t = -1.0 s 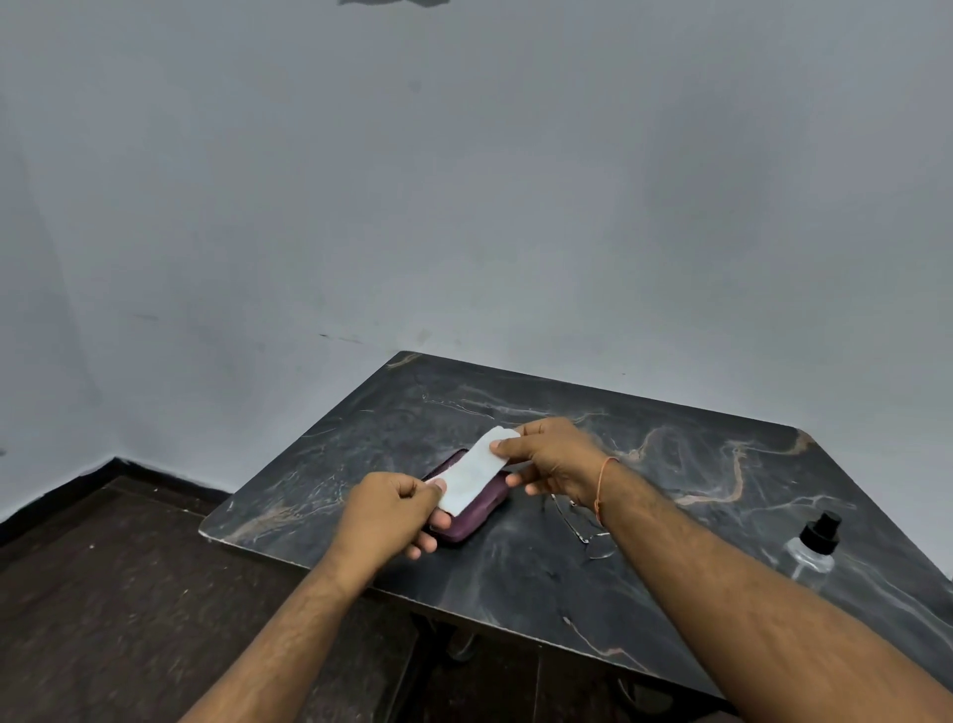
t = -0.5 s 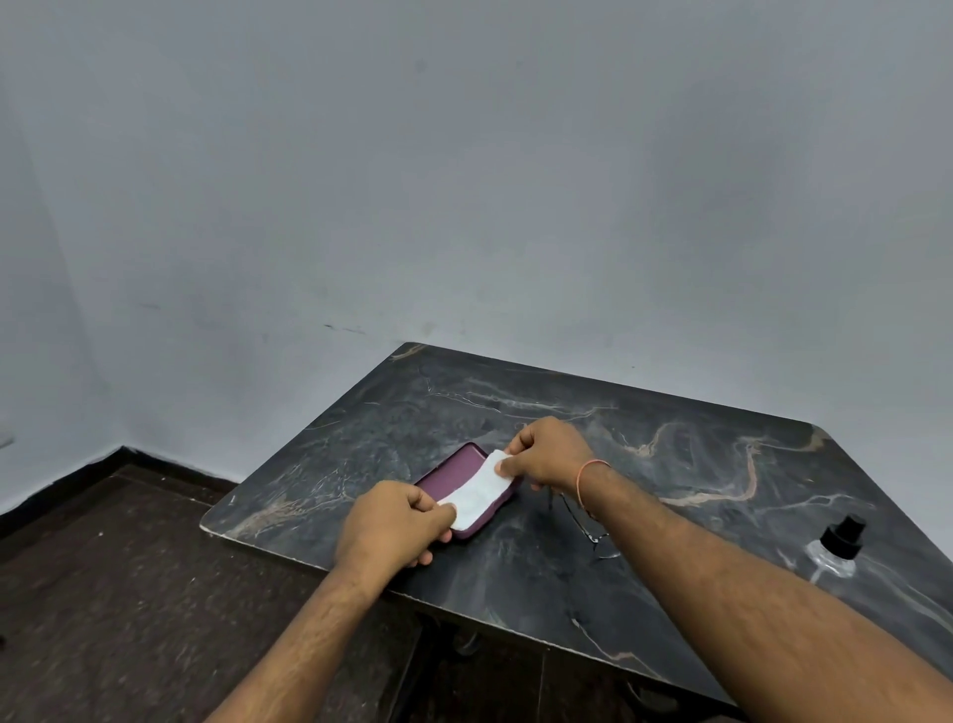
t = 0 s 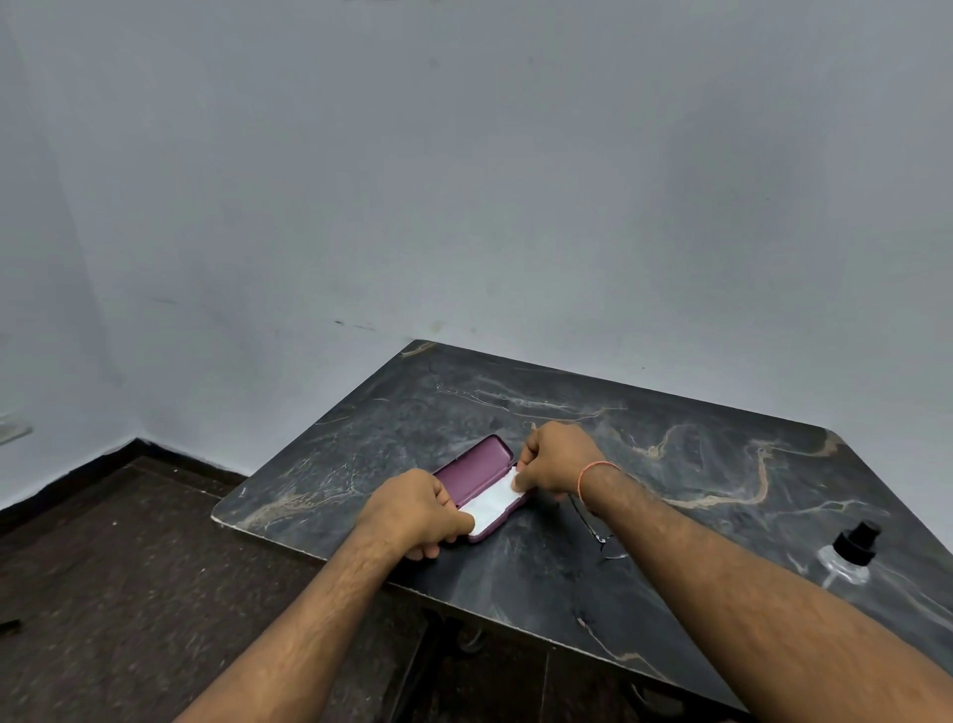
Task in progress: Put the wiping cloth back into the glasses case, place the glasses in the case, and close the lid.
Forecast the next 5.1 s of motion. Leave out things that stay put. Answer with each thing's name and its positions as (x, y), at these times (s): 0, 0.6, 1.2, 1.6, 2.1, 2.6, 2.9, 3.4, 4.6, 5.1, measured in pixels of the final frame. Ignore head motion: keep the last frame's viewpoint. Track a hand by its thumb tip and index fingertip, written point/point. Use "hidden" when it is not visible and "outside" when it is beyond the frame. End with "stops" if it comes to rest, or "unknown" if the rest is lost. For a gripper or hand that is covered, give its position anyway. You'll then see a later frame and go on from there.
white wiping cloth: (491, 502) (500, 500) (497, 510) (497, 510) (497, 510) (497, 510) (497, 510) (497, 510) (503, 496) (620, 562)
purple glasses case: (479, 486) (479, 486) (479, 486) (479, 486) (479, 486) (479, 486) (479, 486) (479, 486) (486, 489) (619, 539)
metal-framed glasses: (599, 532) (599, 532) (599, 532) (599, 532) (609, 528) (603, 530) (600, 530) (603, 532) (618, 519) (620, 537)
left hand: (465, 528)/(450, 534) (465, 526)/(447, 518) (459, 488)/(423, 517) (566, 529)/(558, 513) (583, 515)/(578, 532) (575, 512)/(575, 525) (578, 509)/(584, 520) (584, 523)/(606, 534) (489, 509)/(433, 470) (595, 578)/(575, 484)
right hand: (519, 492)/(526, 484) (543, 483)/(530, 474) (649, 465)/(640, 451) (701, 526)/(700, 508) (693, 533)/(691, 518) (680, 546)/(681, 528) (679, 550)/(680, 538) (682, 548)/(682, 533) (705, 542)/(704, 528) (714, 558)/(711, 546)

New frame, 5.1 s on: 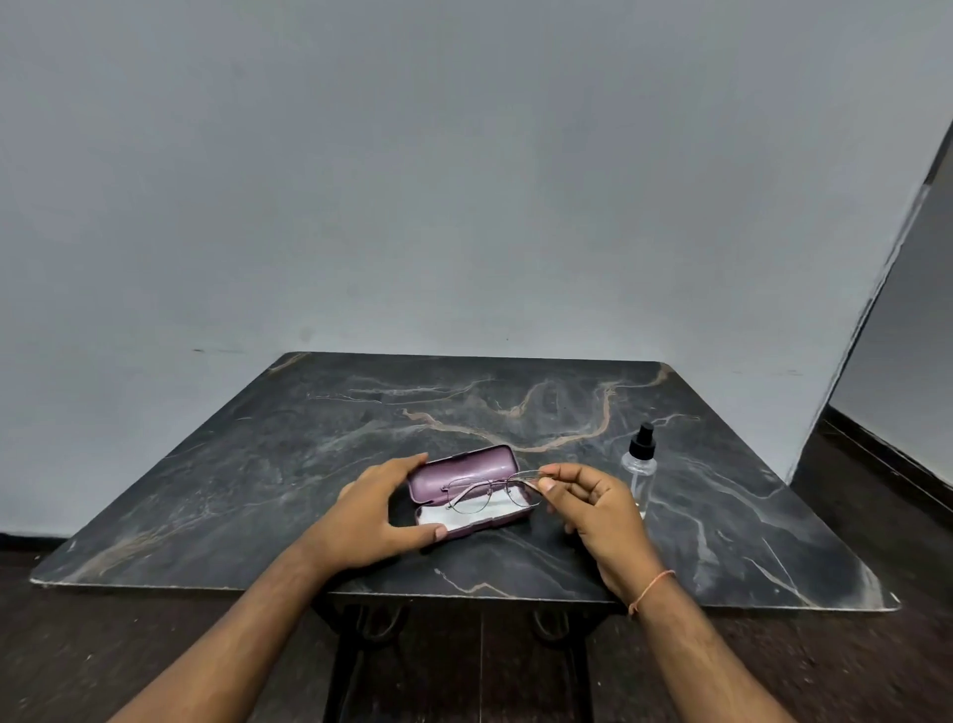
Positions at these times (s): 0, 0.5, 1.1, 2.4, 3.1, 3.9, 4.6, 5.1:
purple glasses case: (469, 490) (485, 491) (485, 489) (490, 503) stops
left hand: (445, 529)/(427, 451) (458, 531)/(447, 449) (454, 525)/(434, 439) (448, 516)/(452, 481) (452, 512)/(453, 491) (451, 523)/(451, 482) (452, 522)/(452, 484) (464, 518)/(472, 477)
right hand: (544, 484)/(541, 475) (532, 492)/(531, 479) (529, 494)/(523, 489) (519, 502)/(521, 469) (514, 513)/(516, 482) (515, 518)/(526, 480) (516, 521)/(528, 474) (497, 537)/(494, 482)

